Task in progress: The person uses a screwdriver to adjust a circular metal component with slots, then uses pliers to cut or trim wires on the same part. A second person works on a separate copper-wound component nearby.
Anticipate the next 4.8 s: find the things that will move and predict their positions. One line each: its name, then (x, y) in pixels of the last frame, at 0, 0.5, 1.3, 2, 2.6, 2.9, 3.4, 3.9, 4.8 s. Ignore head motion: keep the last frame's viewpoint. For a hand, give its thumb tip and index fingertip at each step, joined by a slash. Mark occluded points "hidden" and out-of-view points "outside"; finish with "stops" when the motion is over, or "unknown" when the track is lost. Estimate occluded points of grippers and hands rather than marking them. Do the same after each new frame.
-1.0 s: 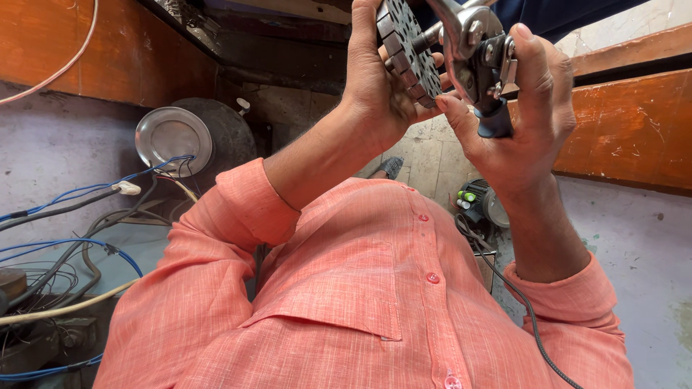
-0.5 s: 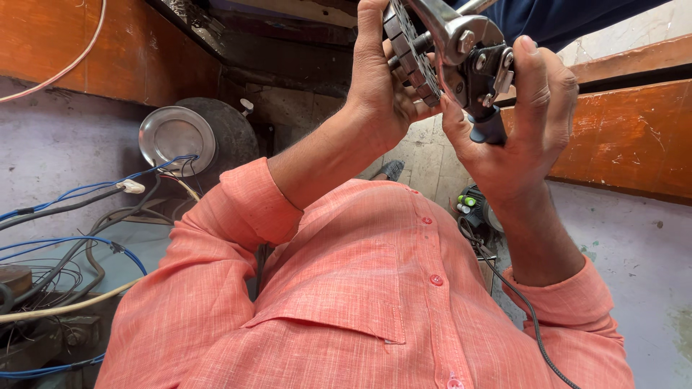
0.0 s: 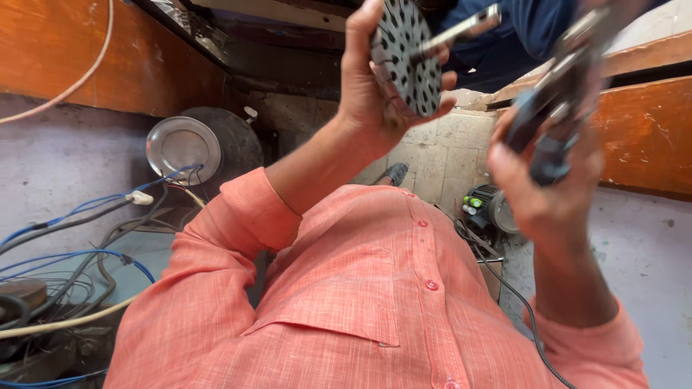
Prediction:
slotted metal stator with shaft: (409, 56) (377, 15) (390, 32) (396, 25) (382, 19) (372, 27) (374, 32) (375, 32) (375, 13)
metal snips with blue-black handles: (562, 92) (454, 167) (467, 157) (484, 145) (468, 139) (447, 172) (453, 167) (453, 168) (443, 167)
left hand: (365, 11)/(439, 33) (309, 18)/outside (368, 69)/outside (323, 21)/outside outside outside (367, 29)/(389, 35) (345, 20)/(370, 21) outside
right hand: (499, 158)/(522, 118) (457, 232)/(462, 175) (466, 212)/(484, 159) (465, 195)/(490, 152) (464, 232)/(458, 183) (472, 259)/(447, 220) (473, 253)/(448, 214) (472, 255)/(450, 217) (449, 252)/(443, 209)

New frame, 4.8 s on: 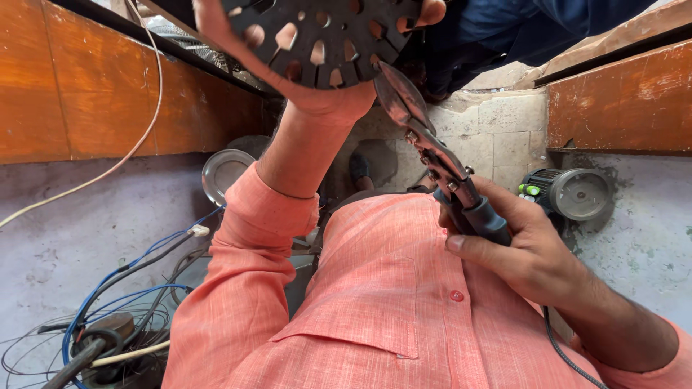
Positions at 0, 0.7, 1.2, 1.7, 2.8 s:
slotted metal stator with shaft: (321, 22) (300, 34) outside (299, 13) (297, 98)
metal snips with blue-black handles: (438, 157) (443, 167) (480, 133) (465, 100) outside
left hand: (228, 28)/(326, 4) (288, 31)/outside (215, 11)/outside (227, 12)/outside (266, 107)/(295, 90)
right hand: (454, 245)/(443, 200) (453, 231)/(445, 196) (466, 223)/(456, 163) (457, 163)/(455, 129) outside

